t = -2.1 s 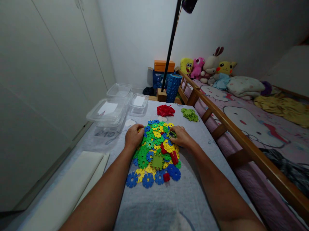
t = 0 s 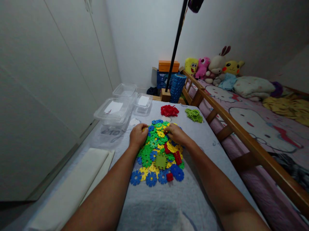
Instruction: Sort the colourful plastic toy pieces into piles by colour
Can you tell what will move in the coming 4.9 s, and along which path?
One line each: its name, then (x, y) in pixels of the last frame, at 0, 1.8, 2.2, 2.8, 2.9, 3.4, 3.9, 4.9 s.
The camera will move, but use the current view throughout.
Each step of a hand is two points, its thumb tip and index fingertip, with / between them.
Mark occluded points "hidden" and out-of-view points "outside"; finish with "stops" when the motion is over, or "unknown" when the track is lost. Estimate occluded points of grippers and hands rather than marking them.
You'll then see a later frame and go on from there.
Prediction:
small red plastic piece: (166, 133) (179, 111) hidden hidden hidden hidden hidden hidden
right hand: (169, 134)/(164, 133) (180, 112)/(180, 111) unknown

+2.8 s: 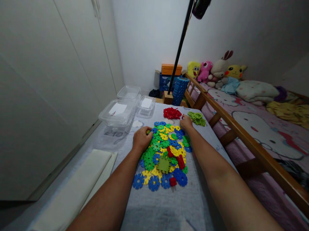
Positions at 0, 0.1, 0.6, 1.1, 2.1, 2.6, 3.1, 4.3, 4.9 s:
light green plastic piece: hidden hidden hidden hidden hidden (164, 138) (168, 134) (199, 121) hidden
left hand: (151, 132)/(152, 131) (151, 132)/(152, 131) (151, 132)/(152, 131) (149, 126)/(152, 130) (153, 127)/(155, 132) (154, 128)/(155, 132) (155, 129)/(156, 132) (156, 133)/(156, 131) (156, 133)/(156, 131)
right hand: (181, 122)/(180, 119) (181, 121)/(179, 119) (181, 121)/(178, 117) (157, 129)/(155, 124) (161, 140)/(156, 138) (168, 137)/(164, 139) (171, 132)/(172, 135) (198, 121)/(199, 120) (176, 142)/(175, 143)

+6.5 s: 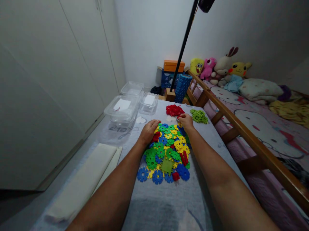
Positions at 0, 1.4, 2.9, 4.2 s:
red plastic connector: (185, 157) (185, 157) (186, 144) (183, 117)
left hand: (158, 120)/(161, 123) (154, 123)/(155, 127) (149, 122)/(152, 125) (147, 122)/(151, 125)
right hand: (178, 117)/(179, 117) (185, 137)/(183, 137) (187, 149)/(185, 145) (183, 118)/(183, 116)

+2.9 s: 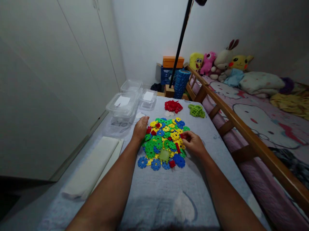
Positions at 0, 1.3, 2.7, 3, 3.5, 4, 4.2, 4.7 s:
red plastic connector: (182, 136) (180, 112) hidden hidden hidden hidden hidden hidden
small red plastic block: (158, 126) (158, 126) (159, 121) (177, 111) (179, 112) hidden hidden hidden
right hand: (183, 141)/(181, 137) (181, 113)/(181, 111) (159, 124)/(157, 122) (177, 112)/(178, 111) (180, 113)/(181, 111) (181, 114)/(178, 113) (179, 117)/(175, 116) (171, 116)/(168, 117)

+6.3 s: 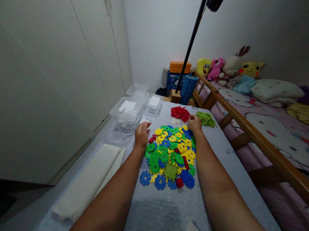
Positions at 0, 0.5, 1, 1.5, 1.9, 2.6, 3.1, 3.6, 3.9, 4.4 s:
small red plastic connector: (154, 137) (154, 137) (154, 137) (159, 127) (181, 118) hidden hidden hidden hidden hidden
red plastic cube: (151, 141) (151, 141) (151, 141) (151, 141) (151, 141) (151, 141) (151, 141) (149, 140) (155, 131) (181, 120)
right hand: (189, 120)/(188, 117) (191, 120)/(188, 116) (156, 137)/(152, 135) (162, 129)/(159, 127) (181, 121)/(180, 119) (177, 125)/(171, 120) (164, 130)/(161, 127) (151, 141)/(149, 140) (158, 132)/(155, 131) (182, 123)/(181, 120)

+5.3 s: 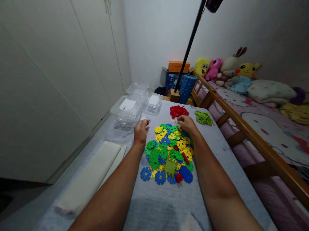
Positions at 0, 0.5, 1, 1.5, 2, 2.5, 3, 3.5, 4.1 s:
red plastic piece: (176, 148) (176, 147) (176, 145) (185, 122) (180, 114) hidden hidden hidden hidden
long red plastic stick: (185, 158) (185, 158) (185, 158) (185, 158) (185, 158) (185, 158) (185, 158) (185, 153) (185, 124)
left hand: (147, 119)/(149, 122) (149, 120)/(152, 122) (150, 120)/(152, 122) (151, 120)/(153, 123) (151, 120)/(153, 123) (151, 120)/(153, 123) (153, 122)/(154, 125) (155, 124)/(156, 126) (157, 125)/(157, 128)
right hand: (180, 122)/(177, 122) (178, 146)/(176, 147) (178, 148)/(175, 148) (182, 125)/(183, 124) (180, 117)/(177, 115) (184, 118)/(181, 117) (186, 147)/(186, 148) (186, 156)/(182, 154) (185, 123)/(186, 121)

